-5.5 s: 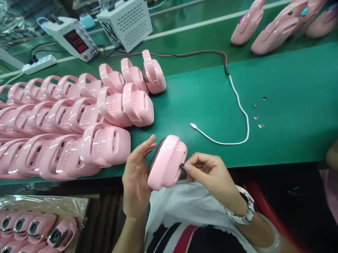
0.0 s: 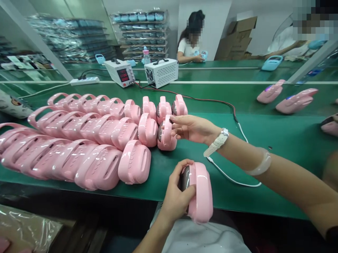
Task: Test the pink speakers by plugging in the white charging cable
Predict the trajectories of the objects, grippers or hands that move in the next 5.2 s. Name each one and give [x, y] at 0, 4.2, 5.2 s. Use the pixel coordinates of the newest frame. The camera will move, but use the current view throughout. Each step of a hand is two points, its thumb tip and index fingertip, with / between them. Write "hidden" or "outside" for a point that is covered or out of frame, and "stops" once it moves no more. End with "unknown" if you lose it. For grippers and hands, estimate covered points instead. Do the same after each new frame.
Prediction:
pink speaker with handle: [167, 135] [183, 144] [184, 145]
left hand: [197, 185]/[194, 164] [190, 133]/[189, 131] [190, 136]/[188, 128]
right hand: [168, 117]/[170, 121] [197, 145]/[203, 144] [258, 149]/[262, 154]

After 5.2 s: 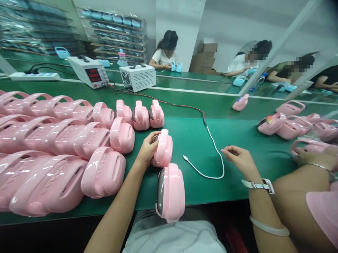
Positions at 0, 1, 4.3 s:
pink speaker with handle: [156, 115] [168, 122] [168, 122]
left hand: [165, 140]/[164, 133] [166, 138]/[153, 125] [168, 116]/[169, 113]
right hand: [219, 147]/[223, 151] [171, 113]/[176, 117] [224, 140]/[223, 137]

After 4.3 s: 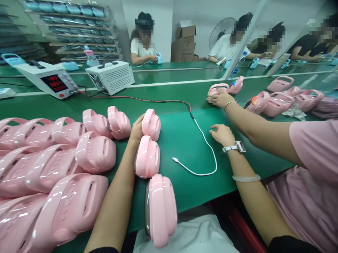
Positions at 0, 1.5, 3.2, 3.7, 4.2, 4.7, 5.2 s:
pink speaker with handle: [119, 124] [107, 110] hidden [184, 146] [183, 145] [181, 147] [178, 148]
right hand: [212, 133]/[212, 130] [78, 78]/[92, 89] unknown

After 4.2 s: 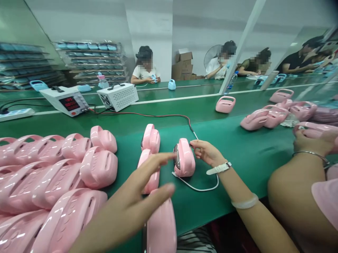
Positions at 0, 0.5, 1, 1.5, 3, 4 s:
left hand: [178, 170]/[174, 146] [188, 160]/[189, 140] [185, 163]/[182, 144] [185, 162]/[183, 142] [190, 161]/[186, 141] [189, 161]/[184, 138]
right hand: [191, 143]/[192, 145] [194, 145]/[197, 151] [192, 143]/[195, 151] [188, 145]/[195, 152] [191, 151]/[195, 151] [192, 151]/[192, 152]

